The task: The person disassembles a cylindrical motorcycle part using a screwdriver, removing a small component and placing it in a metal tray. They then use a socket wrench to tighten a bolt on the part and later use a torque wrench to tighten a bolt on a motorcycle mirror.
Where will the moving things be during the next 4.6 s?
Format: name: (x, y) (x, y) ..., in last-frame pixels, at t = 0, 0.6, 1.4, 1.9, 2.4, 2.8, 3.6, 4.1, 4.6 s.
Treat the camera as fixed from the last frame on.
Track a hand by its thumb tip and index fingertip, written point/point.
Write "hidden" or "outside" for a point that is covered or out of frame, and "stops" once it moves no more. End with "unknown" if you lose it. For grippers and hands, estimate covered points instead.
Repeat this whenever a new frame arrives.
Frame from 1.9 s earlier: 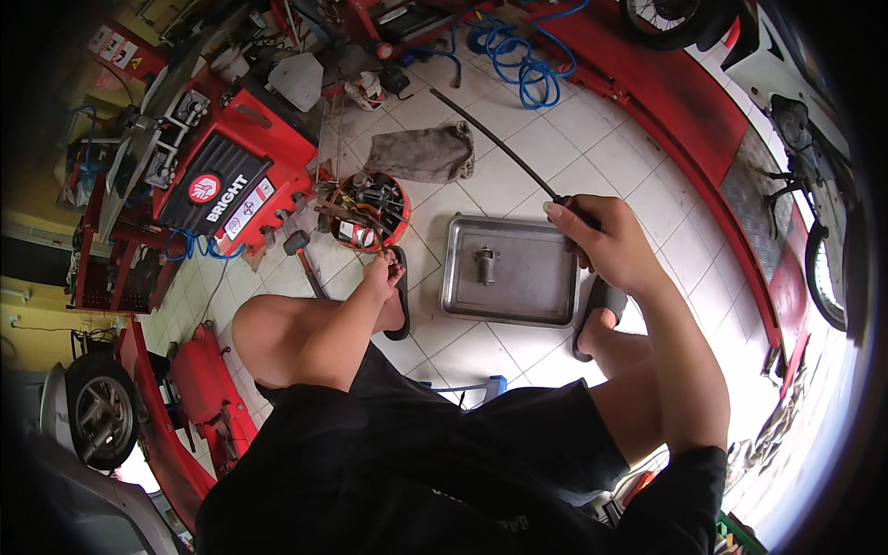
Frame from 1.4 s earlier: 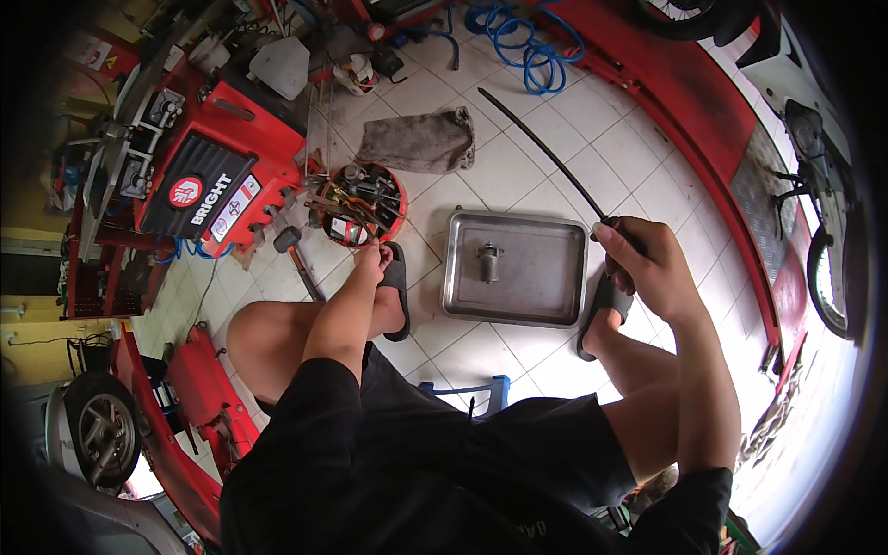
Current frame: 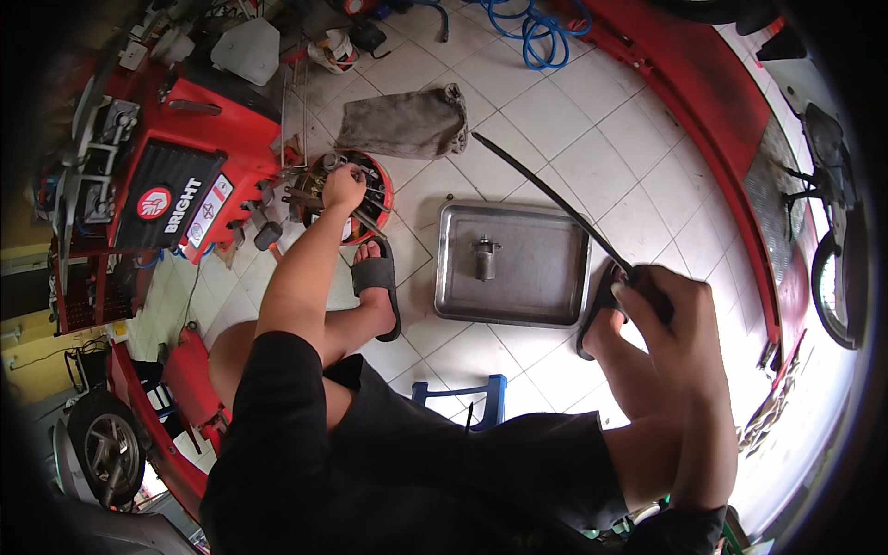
long screwdriver with red handle: (583, 223) (546, 229) (555, 231) (551, 224) (580, 136) (672, 127) (774, 144) (656, 98) (646, 137)
black motorcycle mirror with purple stem: hidden hidden hidden (342, 173) (327, 104) (503, 201) (539, 178) (480, 172) (434, 190)
left hand: (362, 176)/(358, 172) (357, 176)/(346, 173) (362, 180)/(363, 168) (357, 180)/(358, 170) (318, 109)/(313, 95) (502, 222)/(524, 217) (401, 222)/(478, 49) (355, 60)/(515, 107) (381, 70)/(491, 89)
right hand: (626, 295)/(637, 299) (610, 285)/(622, 267) (615, 295)/(626, 276) (614, 290)/(626, 273) (579, 252)/(592, 270) (587, 289)/(594, 281) (614, 278)/(615, 251) (547, 289)/(570, 266) (504, 389)/(510, 323)

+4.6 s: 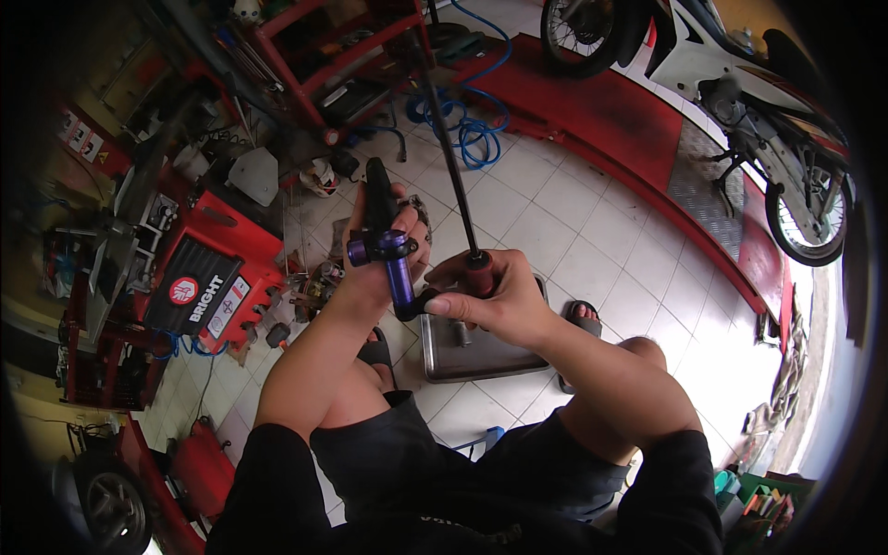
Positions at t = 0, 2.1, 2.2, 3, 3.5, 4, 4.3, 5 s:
long screwdriver with red handle: (457, 180) (420, 255) (428, 256) (463, 134) (464, 130) (496, 133) (482, 121) (582, 143)
black motorcycle mirror with purple stem: (383, 229) (338, 187) (338, 182) (429, 195) (448, 194) (440, 214) (435, 208) (433, 200)
left hand: (357, 187)/(399, 185) (326, 184)/(369, 175) (318, 180)/(360, 171) (371, 195)/(394, 186) (396, 210)/(408, 193) (385, 184)/(417, 183) (382, 188)/(397, 177) (398, 227)/(395, 185)
right hand: (429, 308)/(432, 288) (481, 279)/(499, 262) (489, 277)/(504, 260) (443, 232)/(478, 191) (434, 217)/(454, 182) (442, 231)/(465, 219) (442, 229)/(463, 196) (487, 222)/(494, 184)

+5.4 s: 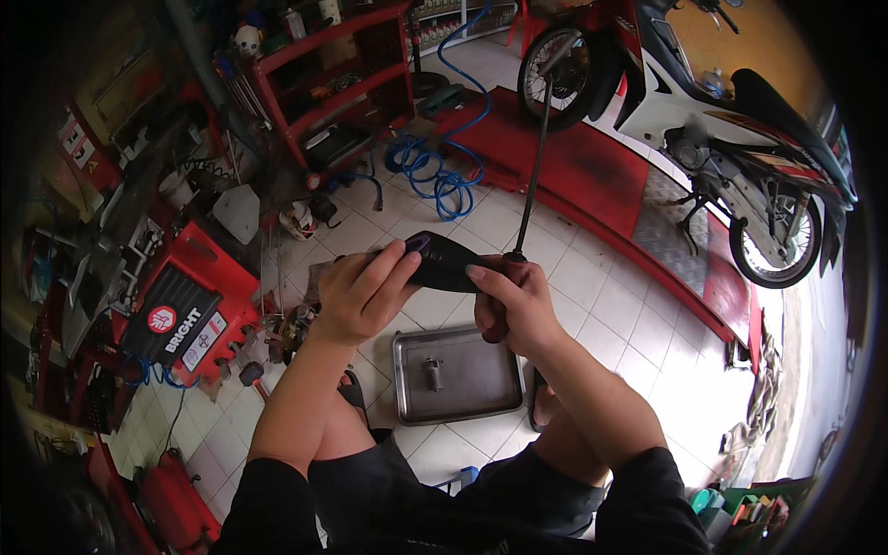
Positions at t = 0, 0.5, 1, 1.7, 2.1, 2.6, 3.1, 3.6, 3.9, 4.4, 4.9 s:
long screwdriver with red handle: (530, 201) (567, 181) (523, 173) (484, 194) (447, 256) (432, 288) (433, 287) (436, 293) (440, 295) (441, 307) (436, 409)
black motorcycle mirror with purple stem: (437, 262) (458, 253) (466, 282) (463, 317) (347, 240) (338, 245) (335, 245) (344, 246) (361, 259) (364, 255) (404, 295)
left hand: (418, 282)/(415, 254) (454, 307)/(429, 239) (454, 337)/(441, 303) (436, 270)/(502, 303) (307, 219)/(371, 222) (292, 224)/(354, 221) (295, 226)/(351, 221) (322, 226)/(359, 230) (347, 235)/(371, 246) (348, 232)/(374, 252) (398, 262)/(420, 295)
right hand: (476, 265)/(468, 270) (505, 226)/(495, 241) (494, 237)/(491, 251) (468, 267)/(467, 272) (475, 312)/(485, 287) (470, 324)/(490, 307) (471, 321)/(492, 308) (477, 323)/(490, 320) (485, 325)/(481, 312) (478, 328)/(480, 322) (431, 384)/(403, 401)

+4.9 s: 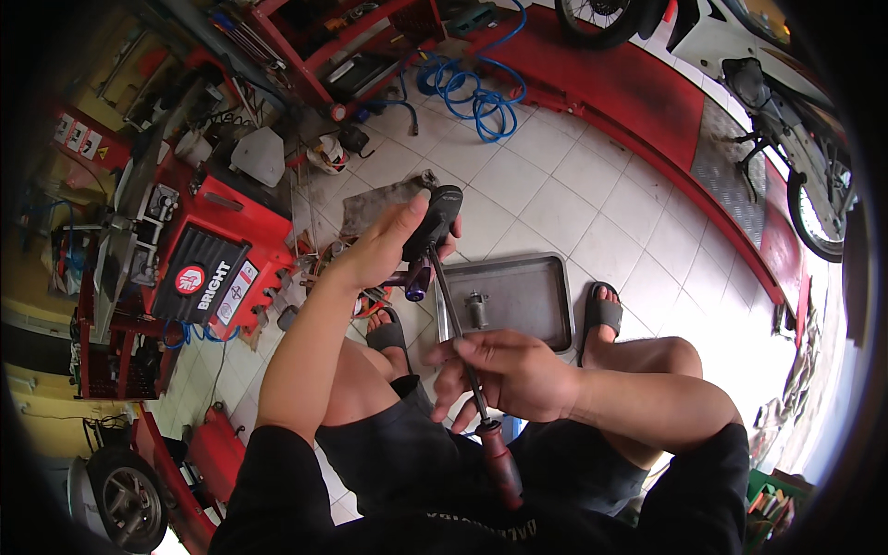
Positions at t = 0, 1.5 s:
long screwdriver with red handle: (469, 375) (464, 398)
black motorcycle mirror with purple stem: (430, 233) (447, 268)
left hand: (418, 194)/(452, 231) (453, 235)/(469, 275)
right hand: (462, 344)/(430, 363) (446, 398)/(440, 396)

